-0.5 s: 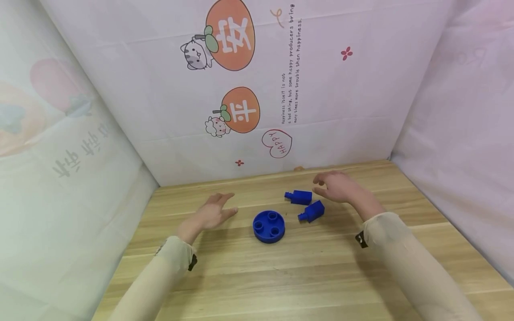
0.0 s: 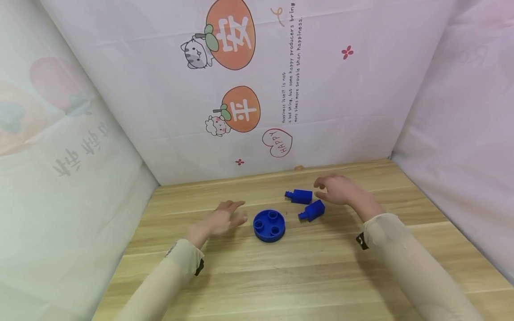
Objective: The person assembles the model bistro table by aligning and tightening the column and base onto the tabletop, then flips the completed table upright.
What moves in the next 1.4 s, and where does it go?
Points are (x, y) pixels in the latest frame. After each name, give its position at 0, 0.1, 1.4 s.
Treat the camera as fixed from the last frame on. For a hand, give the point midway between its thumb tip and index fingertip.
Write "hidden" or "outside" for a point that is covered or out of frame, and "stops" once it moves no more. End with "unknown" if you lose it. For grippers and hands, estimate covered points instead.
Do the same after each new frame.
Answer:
left hand: (250, 210) (252, 211) (266, 223)
right hand: (319, 191) (320, 192) (321, 206)

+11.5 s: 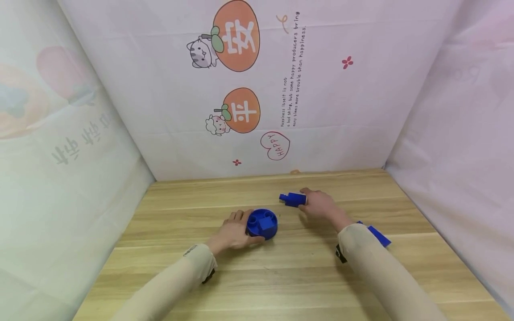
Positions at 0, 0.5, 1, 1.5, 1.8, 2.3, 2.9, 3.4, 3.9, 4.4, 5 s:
blue block-shaped leg with threaded tip: (266, 227) (256, 224) (250, 222) (249, 219) (250, 215) stops
blue block-shaped leg with threaded tip: (295, 200) (295, 200) (295, 200) (295, 200) (295, 200) (293, 198) (280, 203) (272, 207) stops
left hand: (263, 224) (261, 222) (258, 219) stops
right hand: (305, 199) (307, 200) (306, 202) (307, 202) (308, 202) (306, 199) (286, 200) (276, 206) (274, 211) stops

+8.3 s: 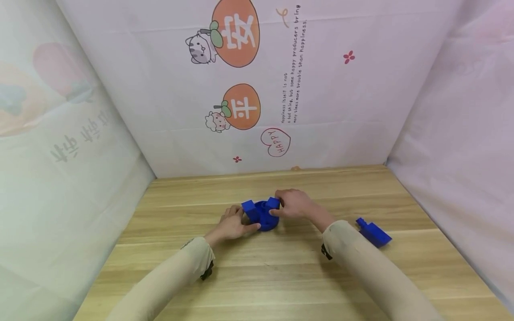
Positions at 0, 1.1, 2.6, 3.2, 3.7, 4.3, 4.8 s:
blue block-shaped leg with threaded tip: (251, 211) (251, 211) (251, 210) (251, 208) (251, 204) (254, 200) (257, 196)
blue block-shaped leg with threaded tip: (272, 208) (274, 211) (273, 214) (272, 214) (265, 217) (258, 219) (259, 215)
right hand: (279, 209) (280, 213) (280, 211) (301, 208) (309, 207) (321, 209) (337, 212)

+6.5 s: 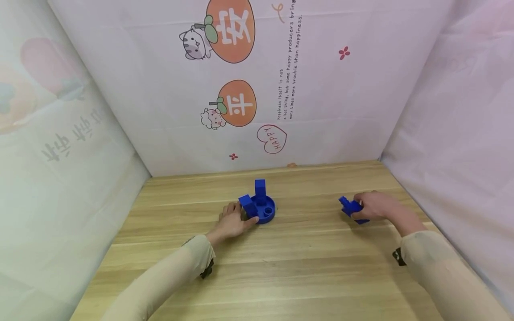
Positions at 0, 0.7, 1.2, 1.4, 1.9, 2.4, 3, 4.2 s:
blue block-shaped leg with threaded tip: (355, 210) (310, 198) (295, 198) (294, 198) (282, 197) (272, 200) stops
right hand: (359, 214) (319, 201) (301, 199) (298, 198) (287, 199) (276, 202) (272, 204) (272, 199)

